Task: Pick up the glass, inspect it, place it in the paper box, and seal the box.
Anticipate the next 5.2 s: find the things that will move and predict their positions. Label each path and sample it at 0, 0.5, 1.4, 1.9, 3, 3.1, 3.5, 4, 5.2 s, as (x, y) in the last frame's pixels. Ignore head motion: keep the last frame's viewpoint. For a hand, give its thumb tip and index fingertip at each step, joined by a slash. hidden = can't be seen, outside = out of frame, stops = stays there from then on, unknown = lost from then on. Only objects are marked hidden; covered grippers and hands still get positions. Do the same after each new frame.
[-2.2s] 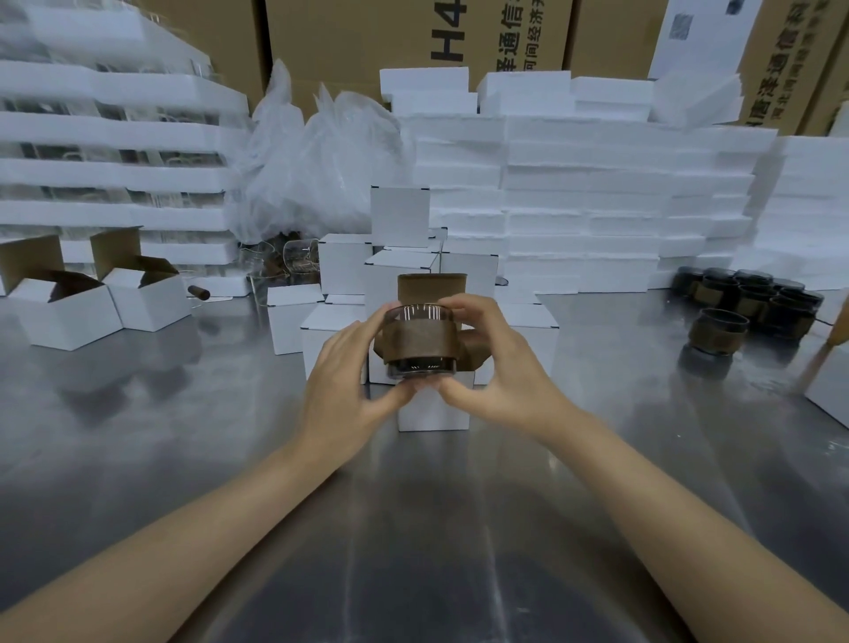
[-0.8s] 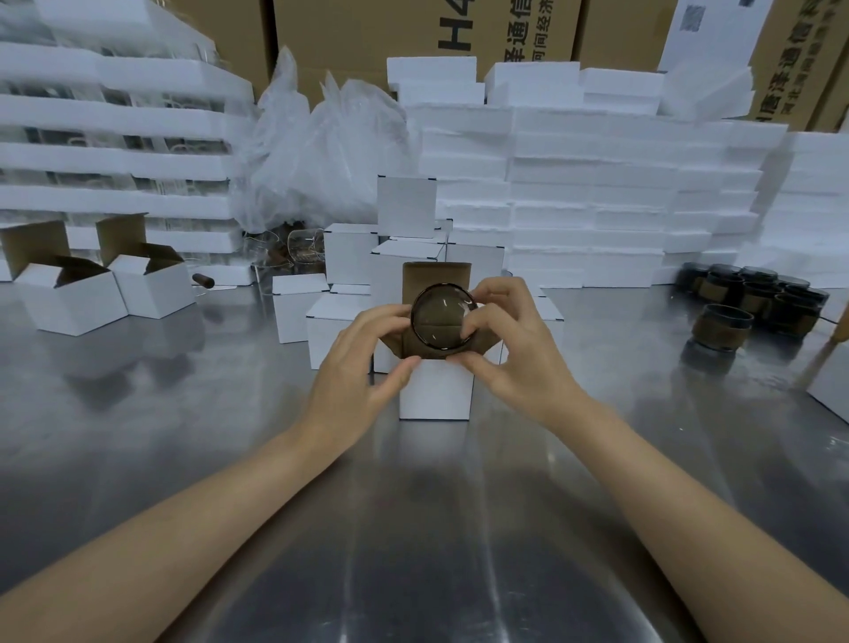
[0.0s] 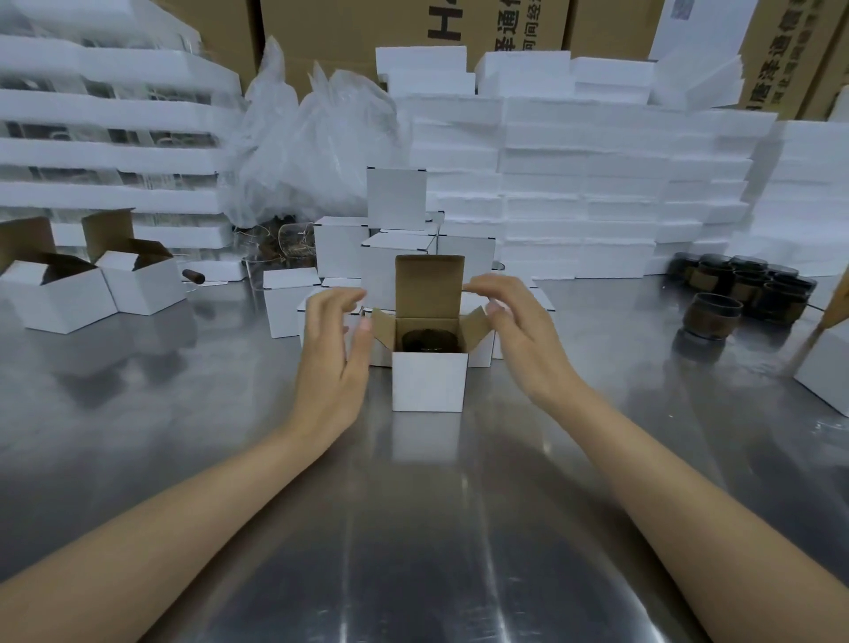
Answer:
small white paper box: (142, 280) (142, 280) (142, 280) (142, 280) (142, 280) (142, 280) (142, 280) (142, 280) (420, 319)
left hand: (363, 316)/(372, 297) (414, 357)/(431, 344) (406, 339)/(416, 322) (404, 341)/(408, 345) (364, 328)/(380, 340) (347, 322)/(356, 336) (330, 316)/(325, 343) (170, 294)/(176, 278) (435, 331)/(425, 330)
right hand: (491, 307)/(463, 290) (457, 334)/(461, 278) (443, 333)/(430, 322) (426, 377)/(414, 333) (542, 340)/(516, 310) (533, 335)/(504, 305) (352, 362)/(341, 380) (226, 336)/(225, 335) (464, 297)/(464, 278)

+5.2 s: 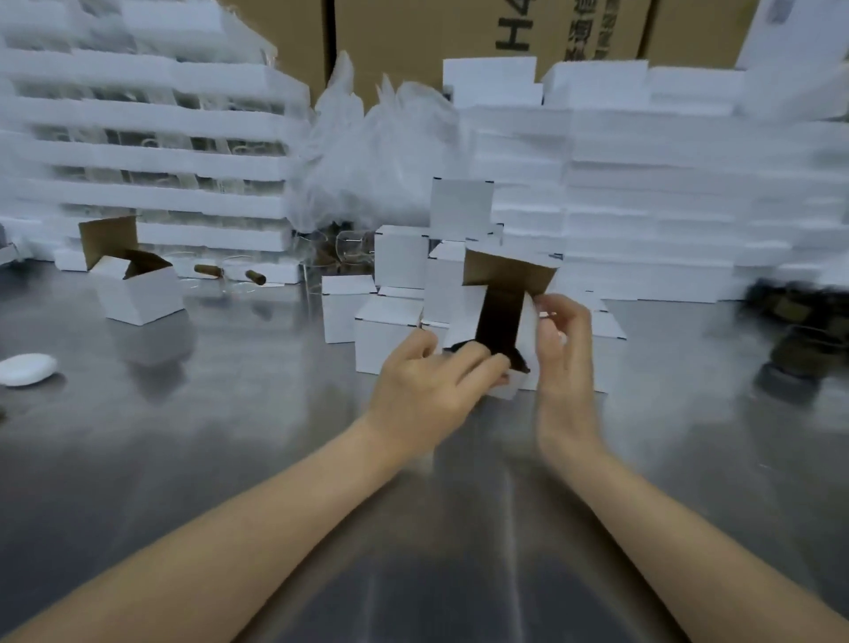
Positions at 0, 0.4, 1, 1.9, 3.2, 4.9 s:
small white paper box: (488, 338) (484, 340) (489, 396) (490, 426) (495, 418) (491, 385)
left hand: (501, 352)/(490, 349) (491, 368)/(497, 359) (453, 354)/(430, 354) (455, 376)/(451, 364) (483, 406)/(471, 339) (493, 426)/(469, 321)
right hand: (538, 318)/(537, 297) (512, 331)/(524, 299) (555, 358)/(535, 345) (517, 369)/(488, 315) (545, 352)/(505, 355) (591, 288)/(593, 283)

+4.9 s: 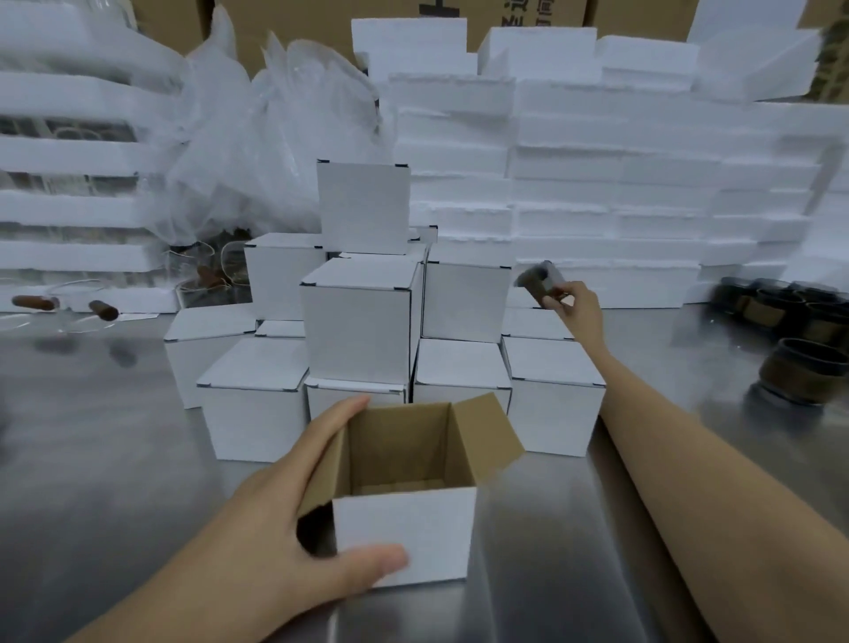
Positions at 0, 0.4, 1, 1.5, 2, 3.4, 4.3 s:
small white paper box: (403, 510) (395, 590) (389, 637) (366, 641) outside stops
glass cup with brown sleeve: (543, 284) (614, 348) (575, 257) (399, 411) (399, 385) (429, 398) (415, 406)
left hand: (406, 593)/(369, 389) (411, 603)/(368, 405) (347, 499)/(351, 416) (357, 525)/(350, 392) (363, 536)/(342, 384) (380, 568)/(359, 394) (365, 539)/(347, 383)
right hand: (549, 301)/(551, 294) (624, 357)/(626, 350) (545, 305)/(581, 263) (400, 475)/(413, 347) (426, 408)/(441, 311) (411, 442)/(435, 351) (379, 466)/(453, 349)

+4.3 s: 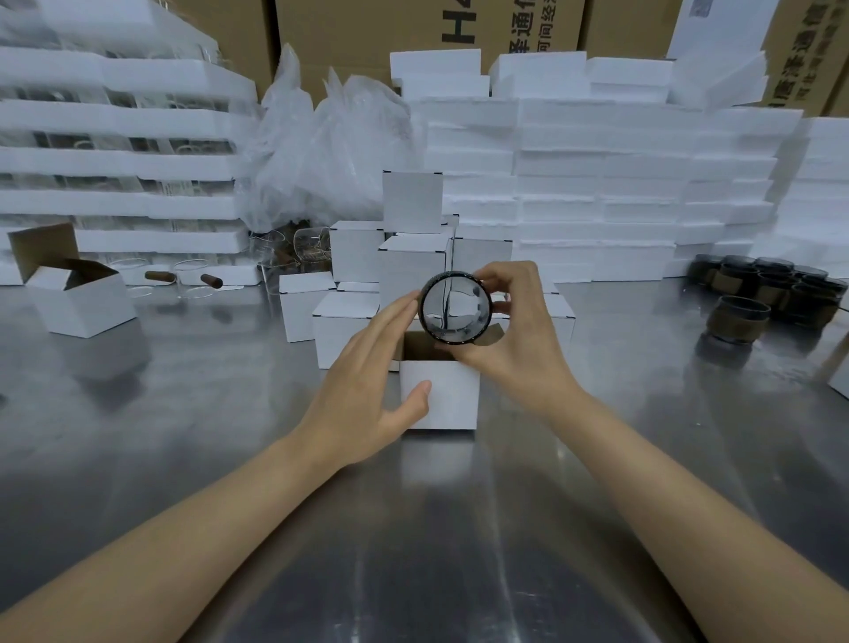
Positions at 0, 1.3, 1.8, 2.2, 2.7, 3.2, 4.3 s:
glass cup with brown sleeve: (455, 308) (459, 299) (447, 308) (438, 313) (446, 304) (447, 317) (442, 360)
left hand: (430, 375)/(417, 298) (433, 379)/(435, 302) (431, 380)/(429, 294) (425, 376)/(456, 322) (424, 372)/(411, 292) (424, 375)/(426, 316) (366, 332)/(383, 342)
right hand: (435, 341)/(475, 276) (486, 268)/(447, 305) (476, 277)/(436, 320) (456, 295)/(445, 305) (468, 303)/(449, 312) (459, 305)/(455, 287) (500, 341)/(487, 348)

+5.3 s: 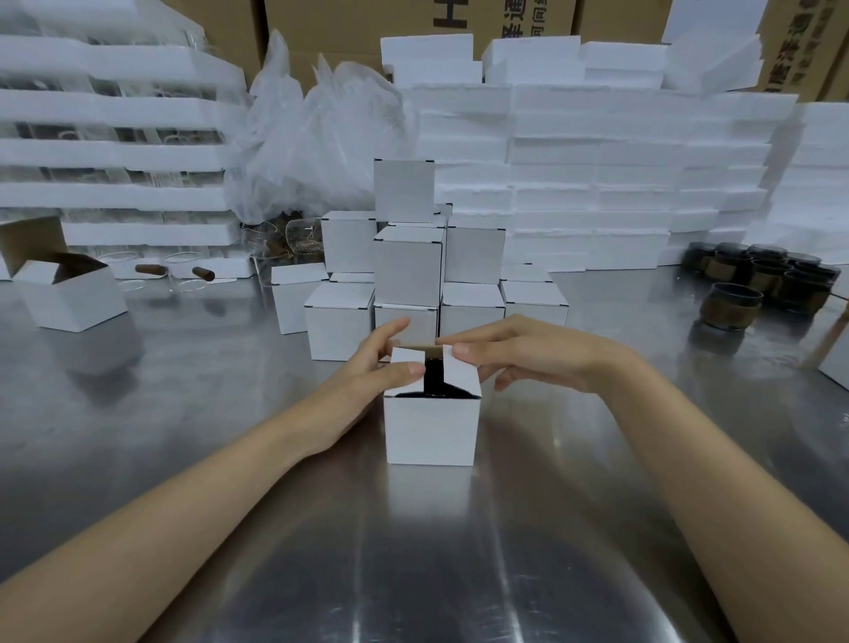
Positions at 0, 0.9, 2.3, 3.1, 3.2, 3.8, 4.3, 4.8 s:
small white paper box: (432, 416) (437, 391) (470, 382) (608, 340) stops
small white paper box: (70, 293) (70, 293) (70, 293) (70, 293) (70, 293) (70, 293) (92, 282) (183, 263)
left hand: (425, 371)/(422, 316) (407, 328)/(425, 317) (401, 349)/(425, 327) (312, 325)/(321, 325) (281, 323)/(282, 323) (114, 316)/(112, 298) (95, 317)/(85, 291) (163, 293)/(145, 280)
right hand: (449, 351)/(429, 350) (476, 329)/(440, 318) (467, 383)/(481, 354) (401, 387)/(368, 390) (312, 413)/(276, 423) (151, 333)/(140, 341) (178, 328)/(156, 334) (313, 374)/(287, 373)

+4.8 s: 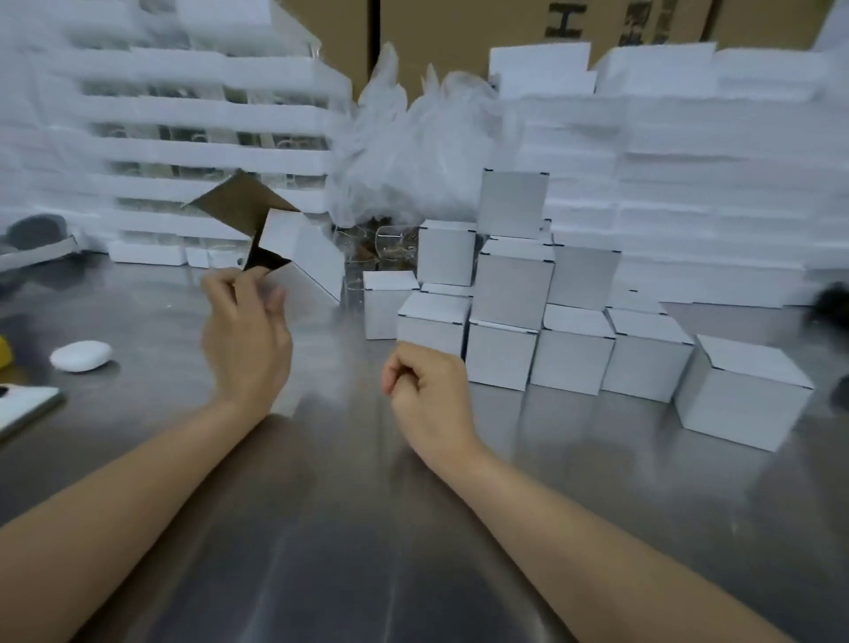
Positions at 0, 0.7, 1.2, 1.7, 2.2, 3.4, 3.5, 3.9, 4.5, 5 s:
small white paper box: (292, 261) (526, 330) (554, 385) (542, 394) (541, 410) (591, 396) (594, 395) (600, 400) (593, 430) (593, 430)
glass cup with brown sleeve: outside outside outside outside outside outside outside outside (592, 376) (589, 366)
left hand: (272, 289)/(258, 275) (516, 351)/(541, 369) (531, 409)/(552, 346) (537, 419)/(516, 335) (533, 438)/(503, 396) (529, 393)/(551, 368) (531, 398)/(557, 373) (547, 389)/(566, 361) (601, 407)/(545, 290) (588, 401)/(552, 303)
right hand: (409, 389)/(384, 384) (553, 334)/(563, 294) (596, 336)/(577, 327) (556, 350)/(587, 373) (569, 359)/(548, 329) outside outside outside (622, 356)/(593, 321) (577, 404)/(603, 318)

